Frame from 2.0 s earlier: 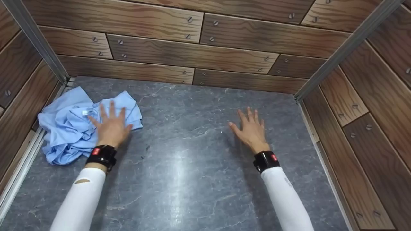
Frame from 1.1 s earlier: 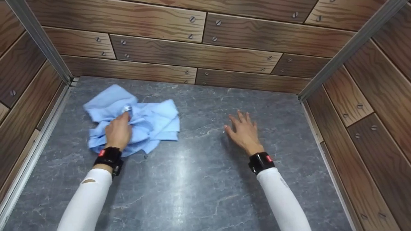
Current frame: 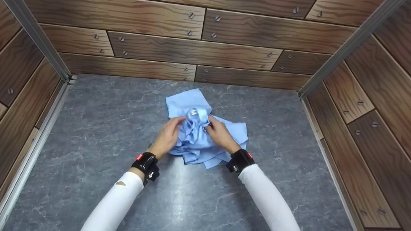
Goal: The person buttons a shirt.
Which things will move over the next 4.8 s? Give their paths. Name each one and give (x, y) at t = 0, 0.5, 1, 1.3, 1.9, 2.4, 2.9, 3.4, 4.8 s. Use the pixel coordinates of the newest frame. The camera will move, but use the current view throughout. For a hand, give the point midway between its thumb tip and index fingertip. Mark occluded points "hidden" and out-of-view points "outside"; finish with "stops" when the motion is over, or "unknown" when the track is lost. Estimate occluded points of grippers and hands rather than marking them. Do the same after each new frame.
light blue short-sleeved shirt: (199, 132) (201, 135) (196, 136) (196, 128) (197, 120) (192, 116) (186, 118) (188, 115) (196, 153)
left hand: (189, 125) (190, 134) (173, 133) (162, 123) (168, 117) (163, 103) (179, 147) (185, 143) (158, 136)
right hand: (211, 127) (213, 133) (228, 131) (239, 121) (244, 106) (247, 91) (215, 140) (227, 116) (217, 154)

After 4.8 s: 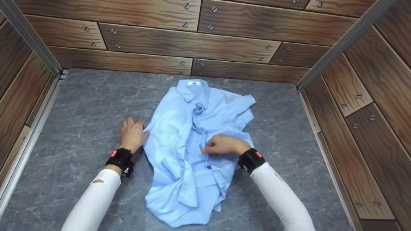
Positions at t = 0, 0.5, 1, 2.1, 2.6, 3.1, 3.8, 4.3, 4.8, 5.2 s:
light blue short-sleeved shirt: (194, 149) (194, 149) (196, 149) (202, 153) (201, 155) (201, 153) (196, 145) (196, 143) (193, 142) (193, 138)
left hand: (155, 132) (158, 120) (174, 126) (160, 123) (159, 126) (159, 109) (148, 91) (160, 124) (155, 120) (158, 114)
right hand: (215, 149) (247, 112) (245, 113) (258, 113) (252, 116) (253, 106) (249, 94) (253, 119) (250, 121) (249, 115)

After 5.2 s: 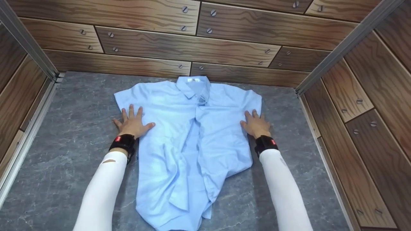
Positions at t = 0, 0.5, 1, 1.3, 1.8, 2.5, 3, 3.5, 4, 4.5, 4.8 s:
left hand: (156, 118) (186, 134) (189, 134) (195, 136) (206, 148) (197, 138) (208, 140) (207, 144) (199, 136) (182, 146) (182, 138)
right hand: (248, 119) (218, 129) (208, 134) (208, 128) (210, 122) (214, 126) (214, 129) (200, 114) (209, 119) (223, 144) (222, 136)

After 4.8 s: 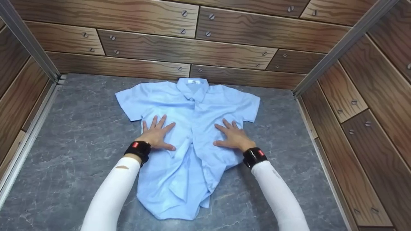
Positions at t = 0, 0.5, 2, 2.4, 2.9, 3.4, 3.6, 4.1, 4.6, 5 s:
left hand: (181, 138) (183, 131) (206, 175) (206, 162) (202, 159) (203, 150) (201, 149) (190, 139) (153, 141) (156, 150)
right hand: (221, 136) (221, 129) (213, 146) (212, 147) (204, 154) (223, 139) (242, 134) (245, 138) (246, 141) (250, 148)

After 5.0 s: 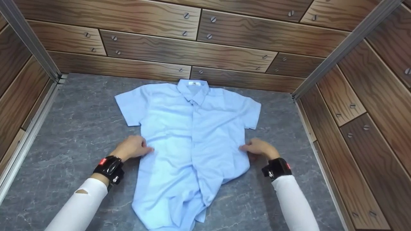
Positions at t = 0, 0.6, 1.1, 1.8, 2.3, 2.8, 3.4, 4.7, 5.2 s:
light blue short-sleeved shirt: (191, 146) (191, 146) (191, 146) (193, 142) (192, 126) (194, 124) (194, 111) (192, 128) (192, 129)
left hand: (156, 150) (158, 125) (150, 139) (155, 139) (156, 123) (155, 107) (156, 94) (154, 156) (189, 143)
right hand: (250, 150) (237, 124) (251, 138) (251, 138) (252, 124) (259, 111) (262, 103) (245, 159) (213, 143)

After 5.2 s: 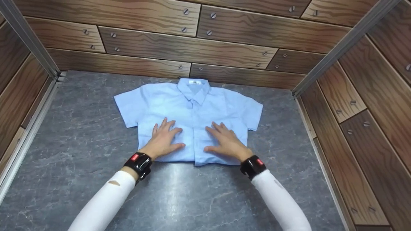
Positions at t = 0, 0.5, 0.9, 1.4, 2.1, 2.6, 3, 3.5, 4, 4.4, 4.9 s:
light blue short-sleeved shirt: (192, 126) (193, 125) (194, 131) (195, 138) (196, 140) (196, 147) (197, 154) stops

